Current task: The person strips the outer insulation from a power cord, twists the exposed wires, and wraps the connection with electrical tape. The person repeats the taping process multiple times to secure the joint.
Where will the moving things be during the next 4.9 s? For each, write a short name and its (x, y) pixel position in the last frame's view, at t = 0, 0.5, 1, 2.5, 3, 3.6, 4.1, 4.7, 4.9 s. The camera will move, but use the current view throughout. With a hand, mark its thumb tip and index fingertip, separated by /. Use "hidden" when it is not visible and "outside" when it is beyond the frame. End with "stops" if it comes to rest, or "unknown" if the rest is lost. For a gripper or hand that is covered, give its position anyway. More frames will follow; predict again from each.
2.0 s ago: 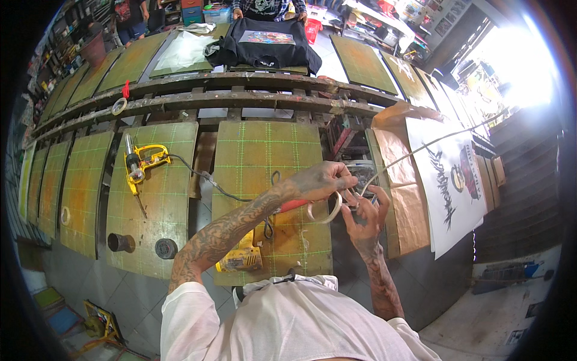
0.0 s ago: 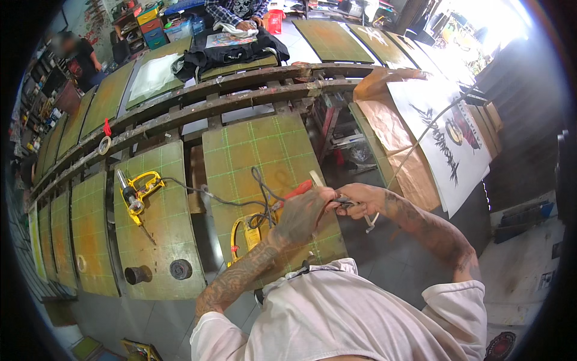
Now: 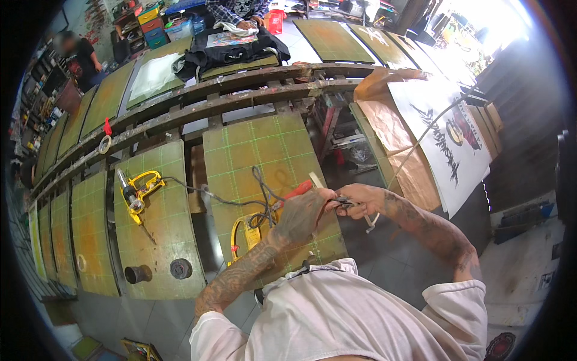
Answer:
roll of clear tape: (316, 181) (343, 208) (335, 205) (337, 220) (333, 215) (331, 222) (345, 230) (360, 209) (361, 207)
white power cord: (417, 144) (421, 149) (424, 150) (424, 147) (421, 153) (422, 153) (408, 133) (407, 135) (411, 145)
left hand: (335, 210)/(331, 198) (329, 188)/(323, 191) (334, 185)/(328, 187) (339, 186)/(333, 185) (339, 182)/(334, 185) (342, 180)/(340, 188) (340, 180)/(339, 188) (338, 179)/(335, 186) (339, 178)/(333, 185)
right hand: (335, 197)/(331, 208) (341, 179)/(337, 192) (347, 187)/(335, 187) (346, 196)/(343, 201) (357, 188)/(346, 178) (347, 214)/(357, 179) (348, 215)/(354, 192) (352, 200)/(350, 191) (353, 193)/(351, 182)

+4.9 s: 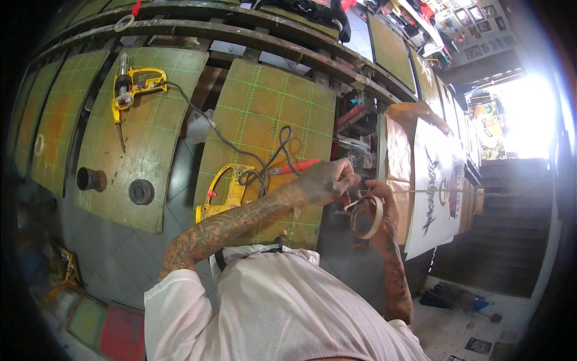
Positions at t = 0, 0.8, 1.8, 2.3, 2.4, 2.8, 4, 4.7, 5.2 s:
roll of clear tape: (366, 218) (395, 203) (342, 171) (329, 191) (327, 195) (318, 209) (374, 208) (339, 209) (352, 205)
white power cord: (437, 190) (454, 194) (434, 183) (430, 195) (430, 192) (432, 196) (435, 169) (434, 197) (434, 189)
left hand: (360, 181)/(347, 183) (373, 184)/(368, 181) (349, 200)/(345, 189) (350, 205)/(344, 193) (347, 203)/(339, 192) (346, 195)/(342, 186) (359, 187)/(349, 183) (347, 199)/(345, 189) (360, 185)/(357, 177)
right hand: (366, 202)/(368, 190) (389, 188)/(393, 181) (349, 195)/(334, 195) (336, 204)/(324, 204) (334, 200)/(323, 202) (350, 186)/(333, 198) (374, 191)/(367, 192) (346, 198)/(332, 201) (360, 191)/(343, 189)

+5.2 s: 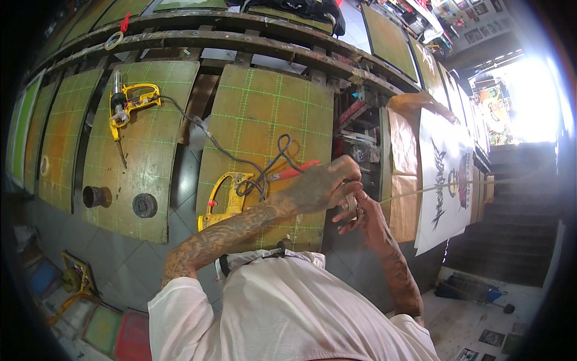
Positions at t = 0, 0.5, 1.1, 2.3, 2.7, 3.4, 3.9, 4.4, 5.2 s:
roll of clear tape: (352, 208) (342, 203) (328, 206) (334, 168) (327, 161) (321, 201) (303, 189) (307, 189) (301, 211)
white power cord: (437, 187) (440, 202) (444, 224) (410, 166) (413, 197) (423, 178) (414, 166) (436, 205) (415, 161)
left hand: (357, 188)/(355, 179) (351, 184)/(342, 167) (335, 213)/(329, 204) (350, 147)/(352, 155) (334, 143)/(338, 147) (344, 182)/(331, 190) (296, 213)/(285, 206) (320, 205)/(308, 201) (320, 227)/(304, 230)
right hand: (359, 194)/(343, 191) (356, 196)/(342, 197) (345, 197)/(342, 205) (310, 212)/(313, 212) (303, 216)/(317, 205) (328, 206)/(333, 207) (328, 190)/(330, 195) (336, 185)/(333, 187) (323, 191)/(327, 181)

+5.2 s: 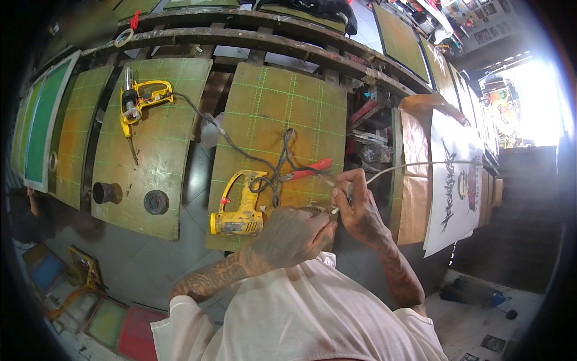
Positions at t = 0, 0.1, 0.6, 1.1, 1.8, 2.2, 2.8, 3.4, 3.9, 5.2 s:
roll of clear tape: (316, 210) (312, 207) (291, 185) (300, 158) (340, 171) (299, 203) (322, 183) (324, 186) (340, 190) (338, 228)
white power cord: (428, 162) (424, 158) (420, 151) (412, 177) (427, 194) (439, 181) (443, 182) (450, 186) (449, 170) (451, 165)
black power cord: (281, 162) (281, 163) (271, 179) (276, 178) (283, 175) (292, 171) (284, 162) (284, 158) stops
left hand: (334, 227)/(318, 229) (338, 225)/(315, 229) (324, 191)/(297, 178) (316, 163)/(312, 154) (353, 182)/(348, 182) (358, 147)/(346, 142) (318, 186)/(309, 175) (305, 190)/(305, 182) (313, 200)/(321, 199) (334, 223)/(332, 228)
right hand: (337, 191)/(341, 181) (330, 196)/(335, 183) (314, 206)/(324, 166) (294, 214)/(325, 171) (315, 209)/(324, 203) (337, 202)/(341, 202) (350, 187)/(350, 194) (355, 190)/(356, 195) (364, 187)/(365, 191) (364, 182)/(362, 180)

